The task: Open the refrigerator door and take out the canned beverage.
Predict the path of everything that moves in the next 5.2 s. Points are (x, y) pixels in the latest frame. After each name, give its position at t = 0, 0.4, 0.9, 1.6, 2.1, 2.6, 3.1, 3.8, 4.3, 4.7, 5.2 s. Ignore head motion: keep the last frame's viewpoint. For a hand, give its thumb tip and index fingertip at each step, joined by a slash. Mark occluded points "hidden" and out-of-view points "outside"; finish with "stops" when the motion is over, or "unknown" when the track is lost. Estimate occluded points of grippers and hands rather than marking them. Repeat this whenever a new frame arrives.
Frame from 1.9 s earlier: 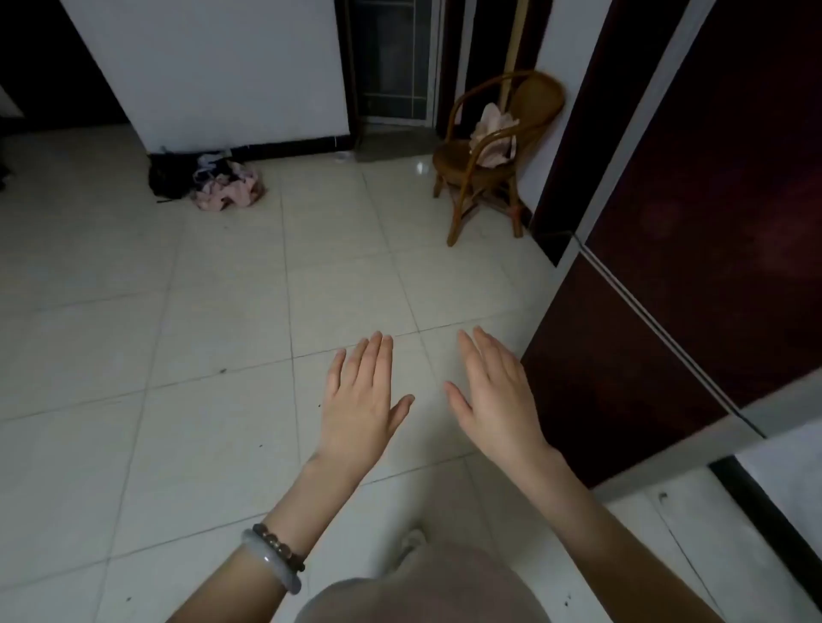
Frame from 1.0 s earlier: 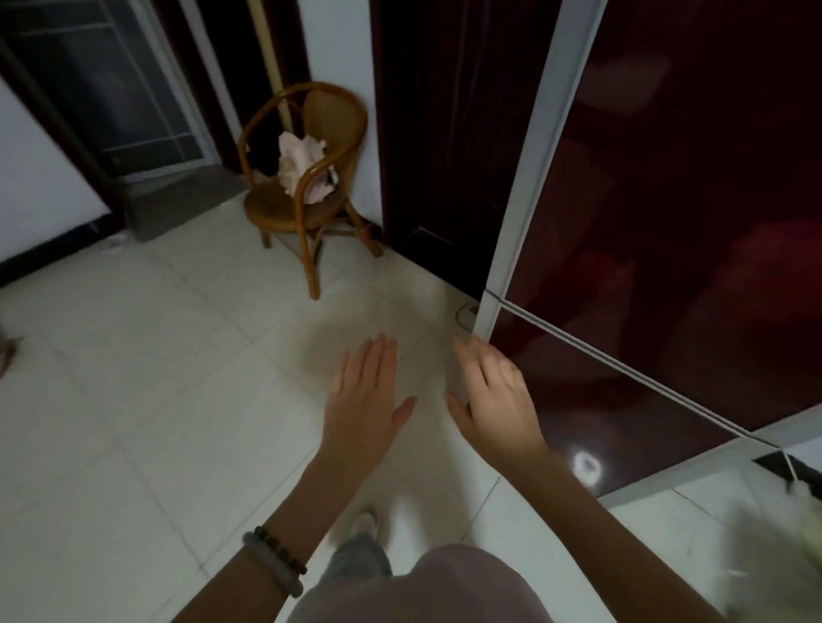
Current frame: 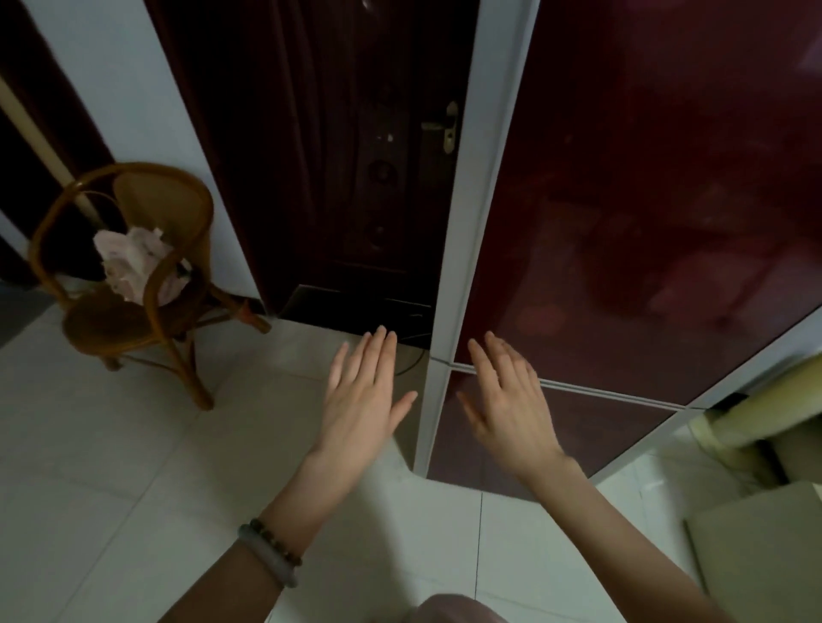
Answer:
dark red upper refrigerator door: (636, 193) (636, 193) (701, 128) (748, 171) (793, 260) outside outside outside outside outside outside
left hand: (411, 389)/(385, 336) (458, 239)/(446, 192) (479, 164)/(465, 143) (475, 231)/(468, 204) (546, 356)/(539, 305) outside/(816, 555) outside outside outside outside outside
right hand: (466, 398)/(479, 345) (516, 280)/(527, 230) (510, 273)/(514, 210) (511, 338)/(528, 272) (525, 457)/(576, 382) outside outside outside outside outside outside

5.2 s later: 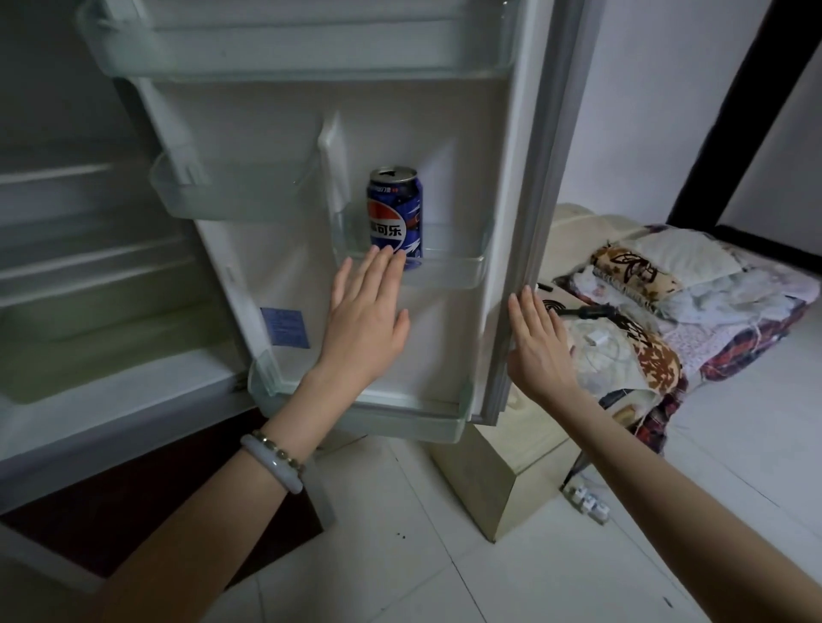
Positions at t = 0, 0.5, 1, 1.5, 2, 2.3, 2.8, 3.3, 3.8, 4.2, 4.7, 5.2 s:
dark red upper refrigerator door: (360, 199) (357, 195) (363, 193) (363, 193) (363, 193) (363, 193) (363, 193) (363, 193) (364, 206) (352, 207) (356, 221) (316, 258)
blue Pepsi can: (394, 217) (394, 217) (377, 223) (375, 207) (371, 214) (373, 297) (370, 388) (419, 378) (427, 372) (415, 388) (404, 416) (350, 486)
left hand: (400, 310)/(394, 254) (402, 293)/(394, 249) (427, 219)/(374, 195) (430, 215)/(381, 184) (437, 245)/(378, 194) (448, 379)/(378, 314) (481, 506)/(404, 423) (622, 429)/(524, 377) (629, 388)/(544, 357) (596, 398)/(533, 367) (597, 433)/(537, 404) (557, 517)/(486, 499)
right hand: (524, 345)/(517, 294) (535, 288)/(518, 265) (437, 218)/(422, 183) (448, 221)/(412, 196) (443, 260)/(417, 204) (443, 389)/(425, 316) (488, 512)/(453, 429) (594, 411)/(552, 353) (570, 322)/(566, 259) (549, 318)/(548, 259) (551, 347)/(550, 279) (542, 429)/(512, 378)

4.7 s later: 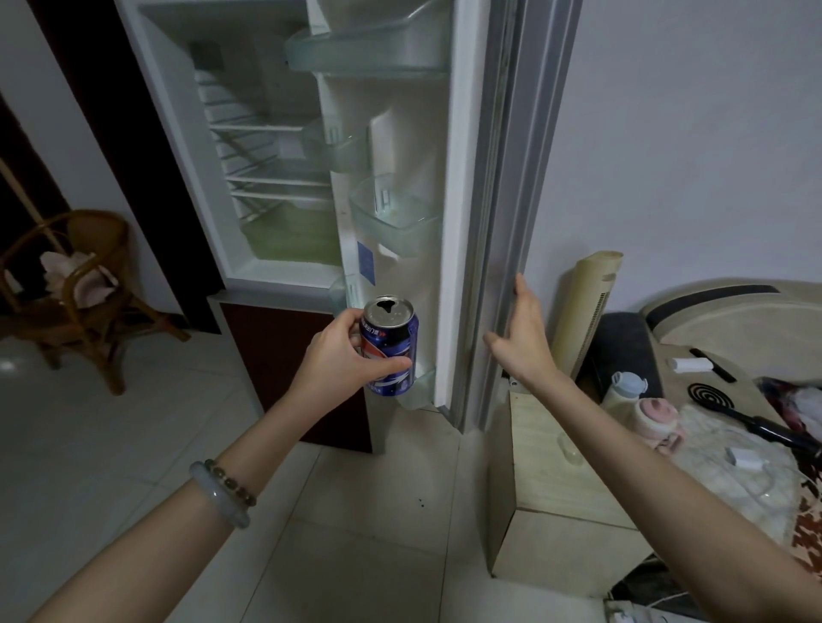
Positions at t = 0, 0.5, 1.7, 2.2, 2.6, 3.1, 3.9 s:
dark red upper refrigerator door: (430, 193) (377, 208) (210, 180) (174, 163) (160, 152) (146, 142) (143, 129)
blue Pepsi can: (388, 346) (308, 362) (7, 335) (27, 283) (42, 248) (70, 219) (119, 203)
left hand: (407, 366)/(381, 323) (329, 381)/(297, 339) (26, 350)/outside (38, 292)/(23, 267) (50, 255)/(49, 238) (66, 228)/(79, 210) (113, 212)/(126, 195)
right hand: (486, 331)/(520, 275) (419, 373)/(405, 316) (127, 318)/(100, 282) (91, 269)/(85, 253) (91, 237)/(91, 227) (122, 220)/(124, 211) (163, 203)/(146, 182)

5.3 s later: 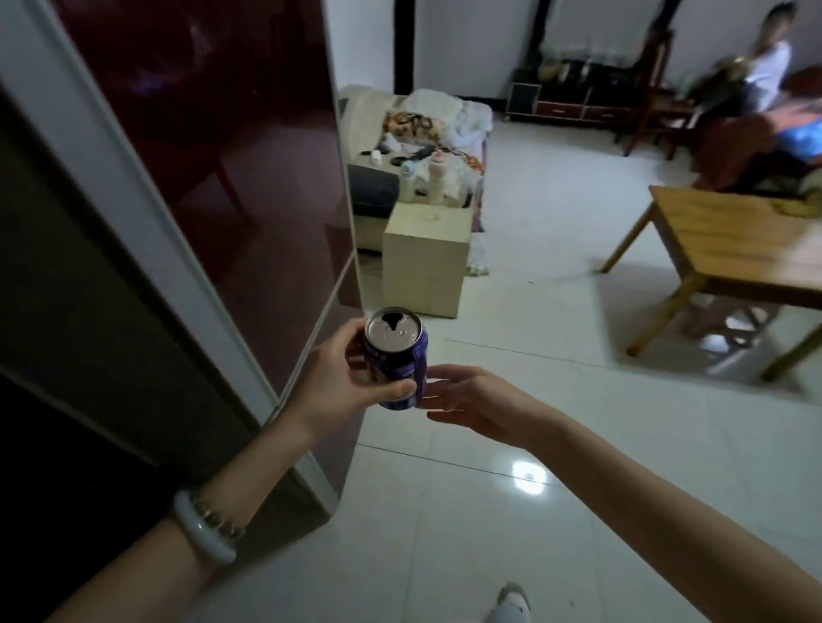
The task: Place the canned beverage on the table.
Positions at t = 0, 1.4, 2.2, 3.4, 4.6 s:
blue Pepsi can: (396, 357) outside outside outside (760, 219)
left hand: (416, 394)/(392, 329) outside outside outside (770, 224)/(754, 214)
right hand: (435, 402)/(409, 383) outside outside outside (772, 225)/(758, 224)

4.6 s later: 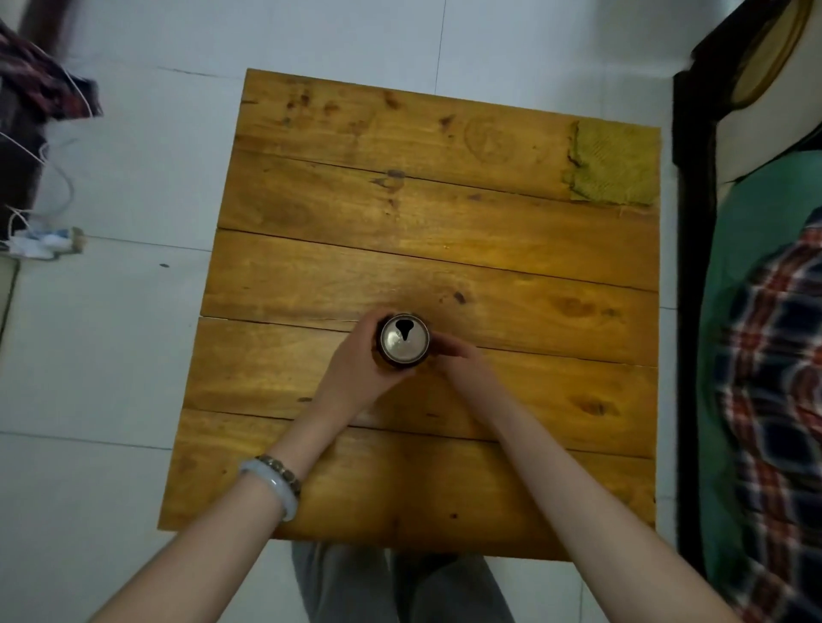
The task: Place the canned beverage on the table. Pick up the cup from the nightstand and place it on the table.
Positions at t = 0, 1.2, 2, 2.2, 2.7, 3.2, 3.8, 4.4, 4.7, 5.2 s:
left hand: (416, 371)/(397, 315) (121, 511)/outside unknown
right hand: (430, 364)/(415, 336) (283, 449)/(219, 331) unknown

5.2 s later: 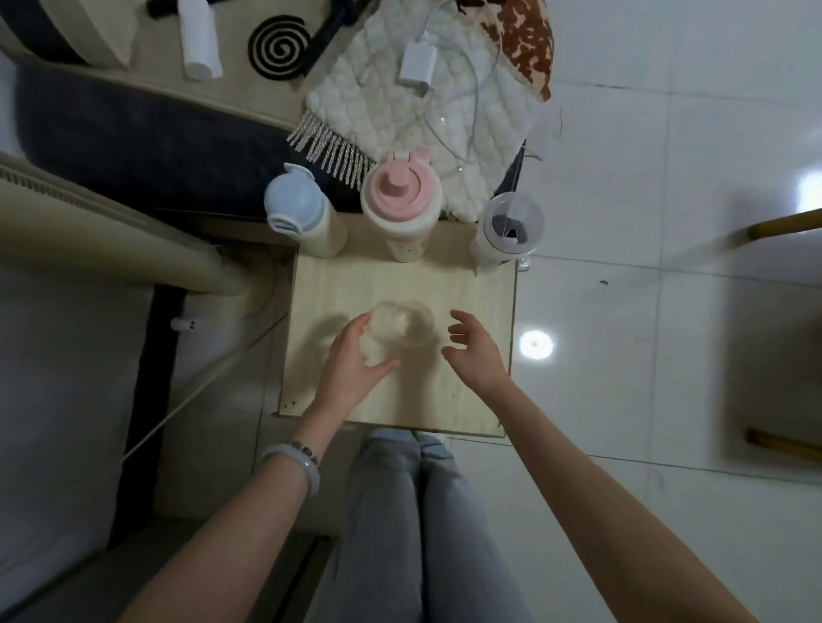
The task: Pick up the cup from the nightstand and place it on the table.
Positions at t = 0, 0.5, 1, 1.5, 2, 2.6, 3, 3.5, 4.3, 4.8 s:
clear plastic cup: (398, 326) (408, 323) (452, 313) outside hidden hidden hidden outside outside outside
left hand: (400, 362)/(368, 318) (419, 343)/(398, 309) (454, 368)/(441, 279) outside unknown
right hand: (447, 351)/(451, 314) (447, 345)/(426, 315) (523, 382)/(483, 306) outside unknown

